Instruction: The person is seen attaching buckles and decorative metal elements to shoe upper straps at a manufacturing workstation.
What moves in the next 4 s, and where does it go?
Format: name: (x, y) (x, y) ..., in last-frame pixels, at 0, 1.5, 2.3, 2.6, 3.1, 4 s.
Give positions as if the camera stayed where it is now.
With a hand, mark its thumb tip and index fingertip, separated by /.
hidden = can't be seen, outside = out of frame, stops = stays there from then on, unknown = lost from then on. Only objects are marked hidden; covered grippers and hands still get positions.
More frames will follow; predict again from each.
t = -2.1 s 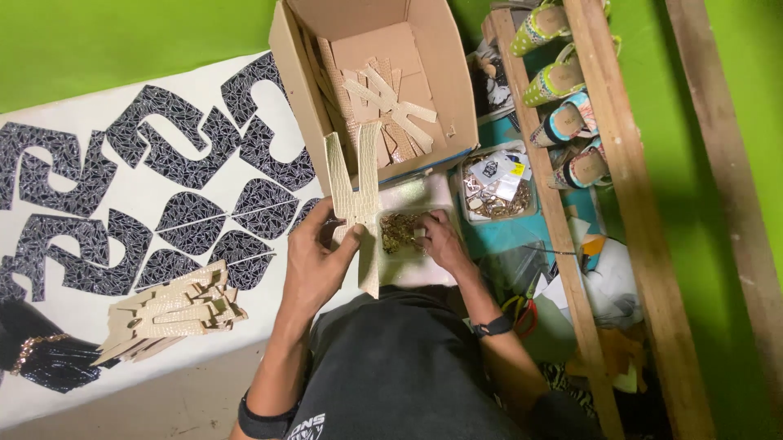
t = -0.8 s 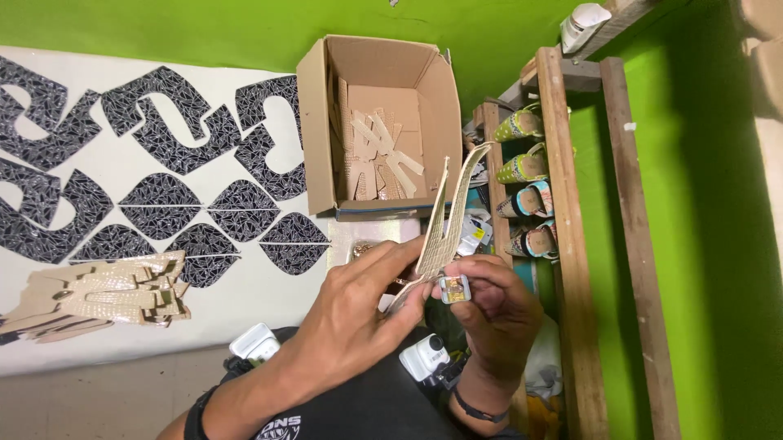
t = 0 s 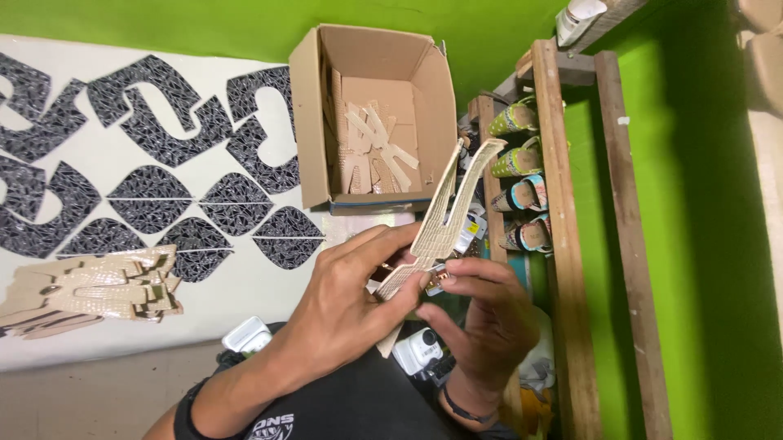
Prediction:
beige H-shaped shoe strap: (427, 257) (442, 270) (369, 230) stops
left hand: (420, 278)/(421, 226) (425, 283)/(453, 236) (363, 235)/(356, 213) stops
right hand: (419, 304)/(455, 281) (421, 304)/(456, 285) (394, 272)/(382, 265) (367, 263)/(366, 257) (367, 256)/(367, 250) (386, 261)/(387, 251)

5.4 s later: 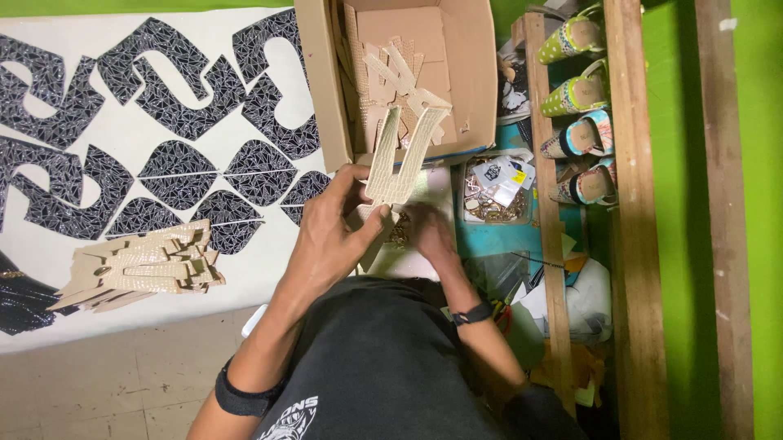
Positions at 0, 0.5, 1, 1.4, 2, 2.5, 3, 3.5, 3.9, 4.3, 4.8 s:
beige H-shaped shoe strap: (385, 203) (384, 202) (379, 204) (378, 207) (380, 210) (387, 212) (426, 217) (438, 244) (428, 267) stops
gold metal strap ornament: hidden hidden hidden hidden hidden (428, 223) (455, 227) (455, 255) (450, 272) stops
left hand: (383, 208)/(375, 177) (382, 208)/(373, 176) (378, 209)/(367, 179) (377, 212)/(365, 180) (380, 216)/(369, 186) (384, 219)/(370, 188) (429, 229)/(413, 189) (431, 269)/(423, 207) (415, 295)/(411, 237) stops
right hand: (406, 220)/(406, 212) (408, 220)/(397, 209) (398, 233)/(401, 223) (395, 216)/(393, 211) (414, 226)/(412, 214) (430, 227)/(428, 212) (482, 244)/(478, 222) (460, 273)/(480, 225) (449, 297)/(476, 248) (440, 297)/(467, 258) (432, 296)/(477, 260)

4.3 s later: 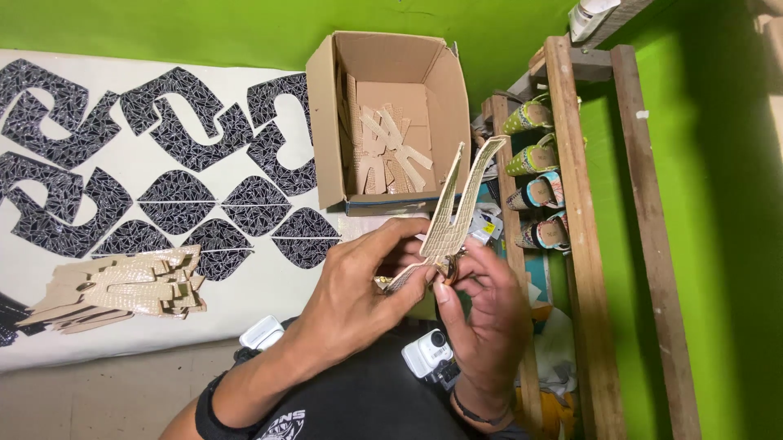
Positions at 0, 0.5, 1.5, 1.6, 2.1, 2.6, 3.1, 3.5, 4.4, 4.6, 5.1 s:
beige H-shaped shoe strap: (437, 257) (438, 257) (436, 249) (437, 251) (441, 245) (448, 251) (450, 248) (444, 255) stops
gold metal strap ornament: (447, 268) (449, 268) (456, 263) (453, 263) (452, 270) (454, 274) (471, 271) (462, 266) (456, 264) stops
left hand: (427, 272)/(428, 226) (427, 270)/(427, 225) (431, 274)/(441, 253) (433, 279)/(441, 256) (446, 282)/(451, 234) (447, 284)/(454, 246) (436, 270)/(451, 231) (428, 264)/(428, 216) (433, 270)/(437, 227) (434, 270)/(447, 229) (430, 274)/(448, 241)
right hand: (441, 286)/(465, 251) (434, 286)/(472, 252) (446, 277)/(475, 246) (449, 277)/(475, 250) (453, 287)/(468, 257) (455, 294)/(469, 264) (463, 287)/(492, 254) (452, 281)/(483, 254) (439, 281)/(466, 263) stops

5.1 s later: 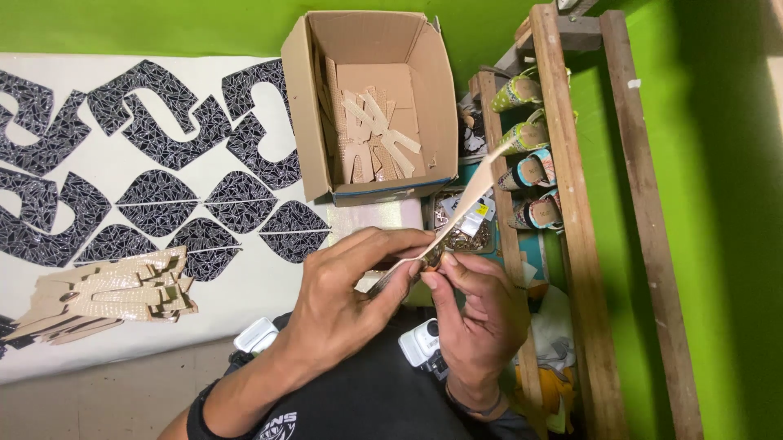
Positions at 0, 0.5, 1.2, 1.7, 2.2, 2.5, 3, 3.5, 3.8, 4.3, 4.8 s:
beige H-shaped shoe strap: (428, 251) (424, 252) (429, 252) (427, 260) (427, 254) (423, 254) (421, 252) (422, 249) (426, 251) (423, 267) (436, 284)
gold metal strap ornament: (433, 258) (431, 259) (434, 258) (432, 266) (431, 263) (430, 264) (432, 257) (430, 252) (429, 255) (430, 267) (432, 280)
left hand: (408, 270)/(425, 234) (430, 277)/(424, 226) (413, 258)/(426, 237) (411, 264)/(420, 245) (409, 265)/(422, 244) (413, 261)/(413, 242) (410, 259)/(410, 243) (410, 259)/(407, 238) (409, 265)/(412, 239) (411, 274)/(420, 256) (413, 290)/(423, 270)
right hand: (426, 278)/(445, 260) (423, 277)/(441, 262) (432, 272)/(450, 257) (431, 274)/(450, 264) (421, 277)/(469, 249) (425, 277)/(474, 246) (429, 269)/(457, 252) (429, 265)/(447, 254) (427, 267)/(442, 257) (421, 274)/(443, 266) (422, 284)/(449, 270)

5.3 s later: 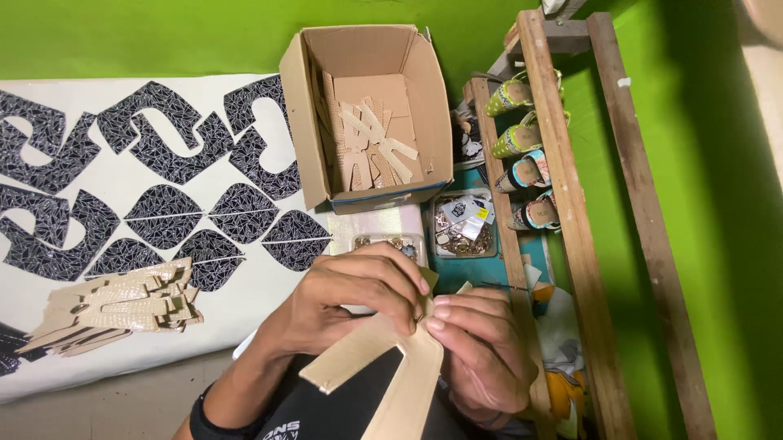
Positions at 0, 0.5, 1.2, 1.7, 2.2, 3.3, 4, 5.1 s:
beige H-shaped shoe strap: (416, 328) (417, 330) (417, 271) (425, 278) (432, 287) (296, 290) (131, 310) (102, 300)
left hand: (403, 338)/(407, 325) (402, 344)/(407, 327) (407, 285)/(408, 256) (409, 291)/(396, 277) (411, 300)/(410, 280) (273, 318)/(257, 270) (22, 344)/(28, 337) (40, 343)/(46, 317)
right hand: (425, 327)/(435, 313) (424, 332)/(431, 322) (442, 290)/(455, 274) (422, 283)/(436, 277) (434, 289)/(445, 285) (309, 295)/(292, 276) (134, 316)/(135, 310) (112, 352)/(113, 319)

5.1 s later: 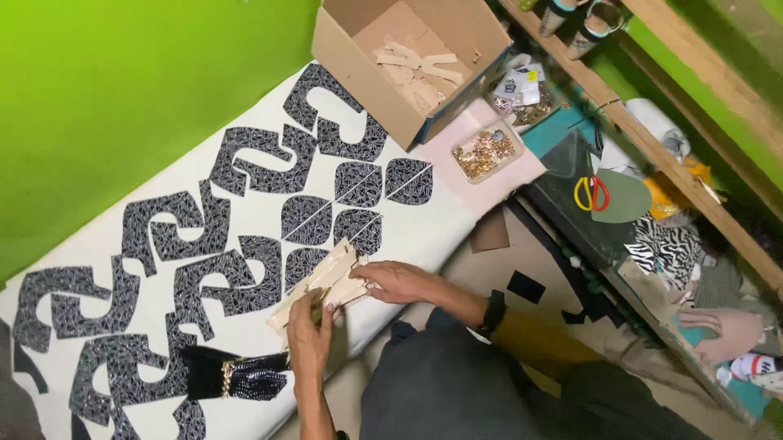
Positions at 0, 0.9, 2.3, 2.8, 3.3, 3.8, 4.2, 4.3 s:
beige H-shaped shoe strap: (321, 286) (341, 293) stops
left hand: (328, 305)/(317, 289) (468, 177)/(461, 178) (485, 163)/(479, 151) (484, 165)/(482, 150) (481, 167)/(481, 156) (497, 160)/(495, 159) stops
right hand: (370, 294)/(353, 275) (503, 156)/(496, 157) (513, 151)/(507, 149) (509, 144)/(497, 140) (505, 157)/(502, 159) (507, 152)/(507, 155) (509, 151)/(504, 147) (507, 151)/(504, 150)

